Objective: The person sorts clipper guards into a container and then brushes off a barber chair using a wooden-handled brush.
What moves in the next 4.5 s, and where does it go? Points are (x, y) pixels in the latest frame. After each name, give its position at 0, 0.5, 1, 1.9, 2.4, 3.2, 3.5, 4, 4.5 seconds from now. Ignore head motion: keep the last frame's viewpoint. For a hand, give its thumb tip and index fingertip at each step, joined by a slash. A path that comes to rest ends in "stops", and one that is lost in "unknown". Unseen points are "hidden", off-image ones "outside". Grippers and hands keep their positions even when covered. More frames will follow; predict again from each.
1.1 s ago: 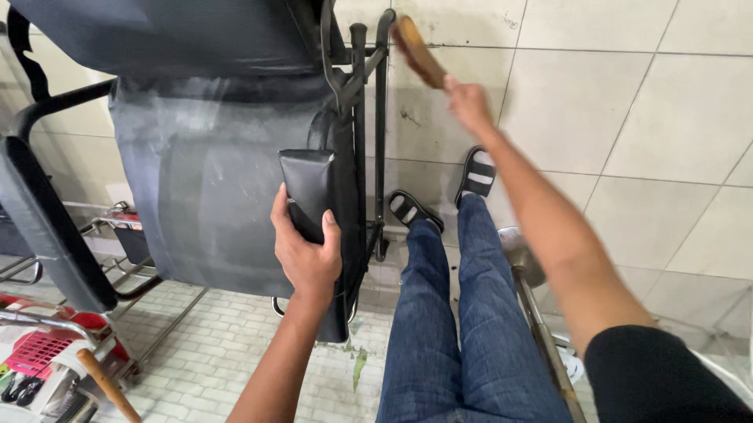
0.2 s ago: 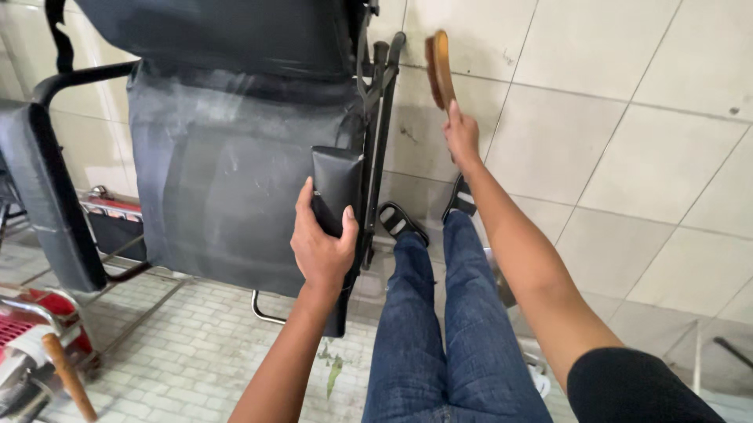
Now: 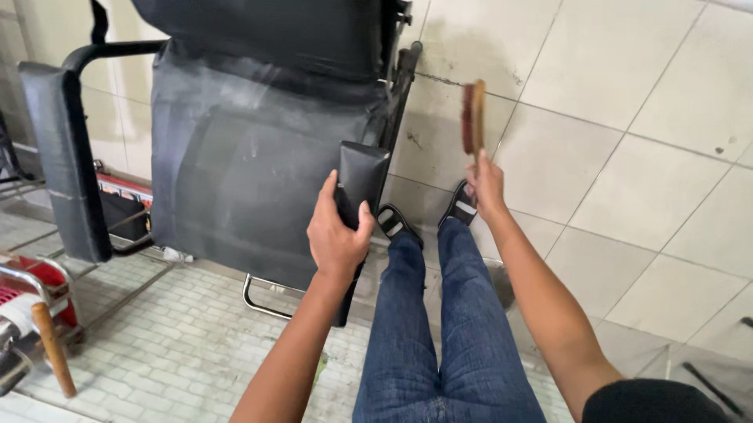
wooden-handled brush: (474, 120) (305, 61) (263, 111) (236, 75) (228, 66) (311, 98) (333, 123) (234, 87) (196, 82)
left hand: (364, 204)/(330, 171) (348, 201)/(334, 173) (276, 200)/(223, 177) (299, 199)/(238, 166) (297, 199)/(236, 167) (297, 199)/(236, 168) (297, 199)/(234, 166) (298, 199)/(237, 166) (299, 195)/(242, 165)
right hand: (485, 150)/(469, 168) (371, 112)/(368, 71) (286, 137)/(283, 117) (246, 115)/(259, 86) (268, 97)/(243, 68) (332, 147)/(327, 109) (338, 160)/(354, 132) (238, 133)/(238, 112) (223, 124)/(228, 99)

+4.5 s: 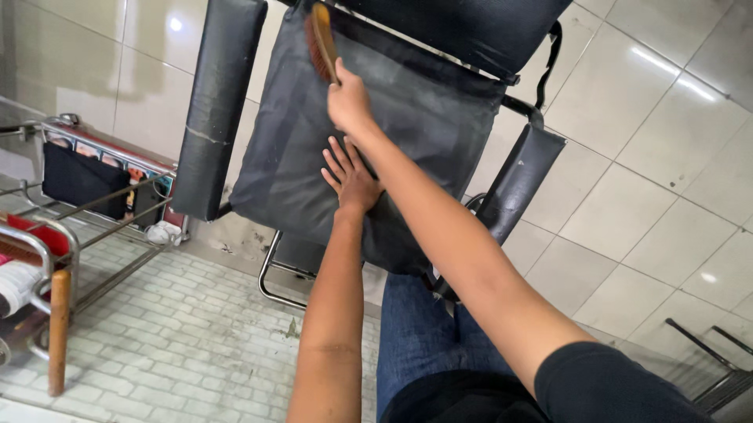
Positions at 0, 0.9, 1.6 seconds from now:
wooden-handled brush: (322, 47) (451, 92) outside
right hand: (340, 94)/(344, 71) (440, 141)/(453, 107) (440, 3)/outside

